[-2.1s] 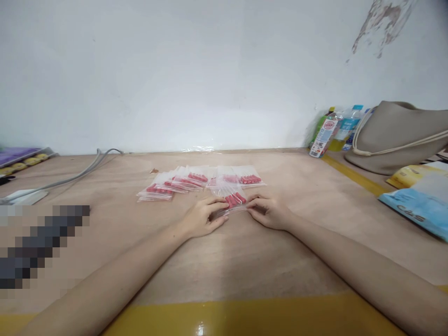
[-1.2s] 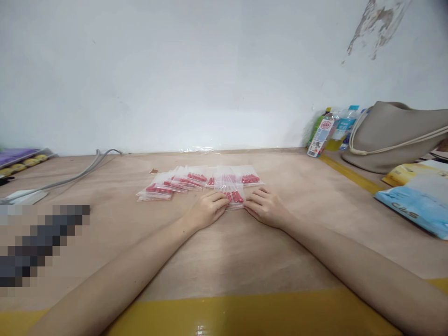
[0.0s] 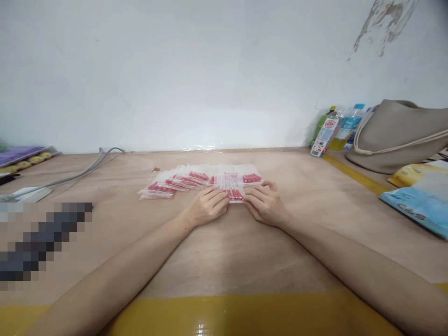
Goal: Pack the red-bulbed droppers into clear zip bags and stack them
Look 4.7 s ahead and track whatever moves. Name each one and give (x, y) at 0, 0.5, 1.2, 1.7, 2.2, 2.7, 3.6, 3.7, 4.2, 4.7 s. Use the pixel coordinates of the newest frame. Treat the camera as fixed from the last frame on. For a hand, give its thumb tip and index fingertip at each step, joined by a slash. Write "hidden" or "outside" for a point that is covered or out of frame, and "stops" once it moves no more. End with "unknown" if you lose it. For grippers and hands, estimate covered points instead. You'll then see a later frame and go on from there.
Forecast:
clear zip bag of red droppers: (232, 189) (233, 189) (233, 188) (228, 176) (243, 177) (267, 174) (261, 171) stops
stack of bagged droppers: (249, 175) (249, 175) (249, 175) (244, 173) (254, 172) (283, 172) (287, 175) stops
clear zip bag of red droppers: (199, 174) (199, 174) (199, 174) (199, 174) (199, 174) (199, 174) (228, 179) stops
left hand: (231, 203)/(231, 204) (221, 200)/(225, 200) (225, 202)/(227, 192) (236, 189)/(227, 174) (249, 190)/(239, 174) (262, 186)/(258, 169) (224, 194)/(228, 184) (220, 193)/(225, 186) (216, 189)/(218, 192) (216, 189)/(220, 187)
right hand: (246, 200)/(245, 202) (251, 198)/(250, 201) (251, 197)/(241, 195) (252, 182)/(252, 177) (252, 186)/(249, 176) (274, 183)/(275, 173) (241, 191)/(238, 187) (239, 192)/(237, 188) (242, 192)/(236, 187) (242, 185)/(239, 188)

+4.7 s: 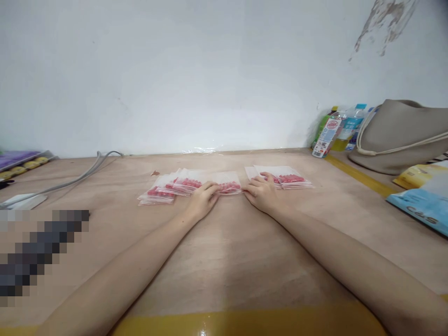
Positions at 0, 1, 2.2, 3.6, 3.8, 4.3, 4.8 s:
clear zip bag of red droppers: (227, 183) (229, 183) (229, 186) (274, 174) stops
clear zip bag of red droppers: (190, 179) (190, 179) (190, 179) (191, 181) (217, 185) (227, 185) (227, 186)
left hand: (218, 193)/(222, 191) (236, 194)/(236, 197) (221, 196)/(221, 198) (217, 194)/(213, 188) (227, 199)/(225, 185) (229, 203)/(229, 188) (224, 200)/(228, 197)
right hand: (245, 189)/(242, 191) (242, 193)/(242, 194) (246, 191)/(247, 194) (284, 182)/(282, 184) (274, 187)/(277, 181) (237, 196)/(236, 196) (245, 197)/(241, 196)

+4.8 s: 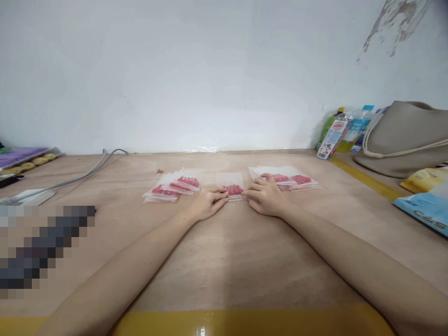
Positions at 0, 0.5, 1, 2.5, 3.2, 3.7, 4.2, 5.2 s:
clear zip bag of red droppers: (230, 186) (230, 185) (229, 183) (232, 184) (256, 177) stops
clear zip bag of red droppers: (189, 178) (189, 178) (189, 178) (189, 178) (189, 177) (216, 181) (223, 183) (225, 183)
left hand: (227, 199)/(231, 197) (228, 199)/(230, 194) (234, 194)/(235, 196) (217, 193)/(217, 196) (210, 190)/(202, 181) (225, 197)/(228, 189) (222, 196)/(228, 188) (227, 196)/(229, 192)
right hand: (248, 196)/(244, 196) (246, 191)/(248, 195) (241, 193)/(243, 194) (249, 189)/(248, 191) (266, 183)/(262, 182) (243, 197)/(242, 188) (245, 195)/(240, 193) (239, 190)/(242, 195)

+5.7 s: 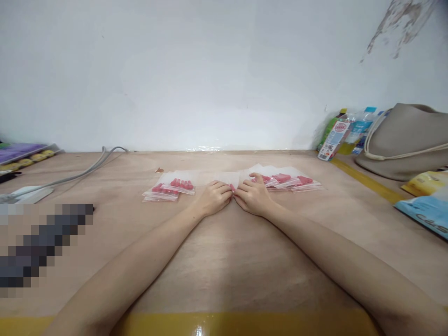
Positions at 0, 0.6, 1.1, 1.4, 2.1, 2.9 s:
clear zip bag of red droppers: (227, 182) (227, 183) (229, 184) (229, 184) (251, 176) (253, 175)
clear zip bag of red droppers: (183, 182) (183, 182) (183, 182) (183, 182) (181, 180) (220, 183)
left hand: (231, 194)/(232, 197) (228, 192)/(226, 196) (217, 191)/(215, 195) (216, 193)/(217, 197) (208, 188)/(199, 187) (224, 199)/(227, 189)
right hand: (235, 192)/(237, 195) (239, 192)/(240, 196) (244, 190)/(244, 194) (243, 190)/(243, 192) (263, 183)/(256, 181) (238, 195)/(236, 195)

